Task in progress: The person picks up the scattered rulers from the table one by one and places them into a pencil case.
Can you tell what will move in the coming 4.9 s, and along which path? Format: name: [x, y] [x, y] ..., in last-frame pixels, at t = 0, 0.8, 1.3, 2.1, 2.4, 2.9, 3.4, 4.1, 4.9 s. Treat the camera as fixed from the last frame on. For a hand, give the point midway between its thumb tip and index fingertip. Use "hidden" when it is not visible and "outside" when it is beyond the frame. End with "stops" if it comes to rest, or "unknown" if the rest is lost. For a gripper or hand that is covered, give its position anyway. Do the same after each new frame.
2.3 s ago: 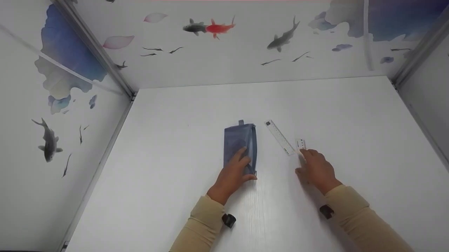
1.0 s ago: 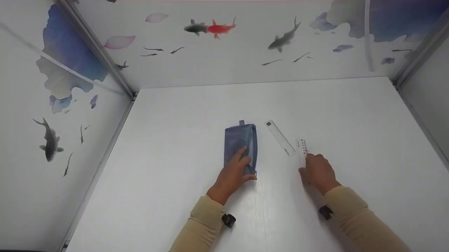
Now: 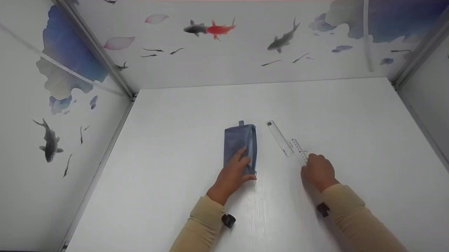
clear ruler with black numbers: [300, 152] [300, 152] [300, 152] [302, 150] [301, 150] [295, 148] [287, 145] [275, 145] [264, 145]
right hand: [309, 166] [310, 166] [310, 164] [312, 160] [309, 159] [302, 158] [295, 156] [283, 156] [271, 155]

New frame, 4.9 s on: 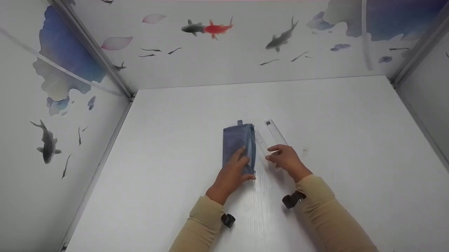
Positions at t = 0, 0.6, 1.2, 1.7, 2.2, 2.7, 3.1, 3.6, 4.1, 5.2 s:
right hand: [270, 154] [263, 152] [258, 150] [256, 151] [256, 149] [255, 148] [254, 149] [259, 146] [264, 145] [274, 144]

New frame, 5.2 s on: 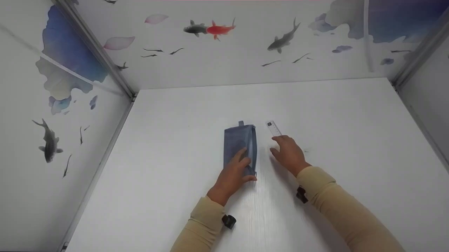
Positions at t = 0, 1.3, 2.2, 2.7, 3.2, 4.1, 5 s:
right hand: [275, 145] [289, 143] [289, 146] stops

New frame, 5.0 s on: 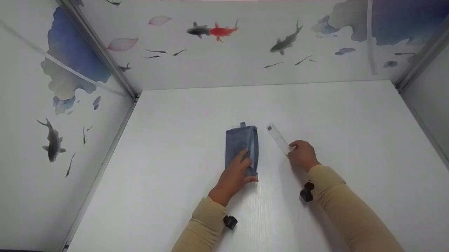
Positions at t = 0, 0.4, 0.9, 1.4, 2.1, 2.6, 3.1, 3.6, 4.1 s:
clear ruler with dark square logo: [280, 140] [279, 140] [280, 140] [281, 141] [279, 142] [275, 145] [271, 148] [266, 147] [262, 148]
right hand: [293, 150] [292, 150] [292, 149] [292, 150] [289, 153] [286, 156] [283, 158] [277, 158] [273, 158]

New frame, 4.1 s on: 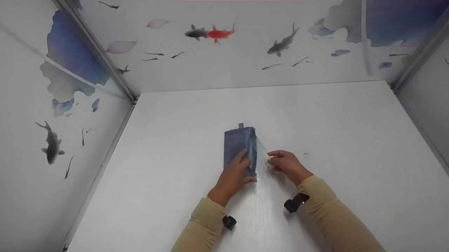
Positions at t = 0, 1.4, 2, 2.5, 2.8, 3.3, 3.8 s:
right hand: [271, 158] [261, 156] [259, 156] [265, 156] [268, 154] [272, 154] [277, 154]

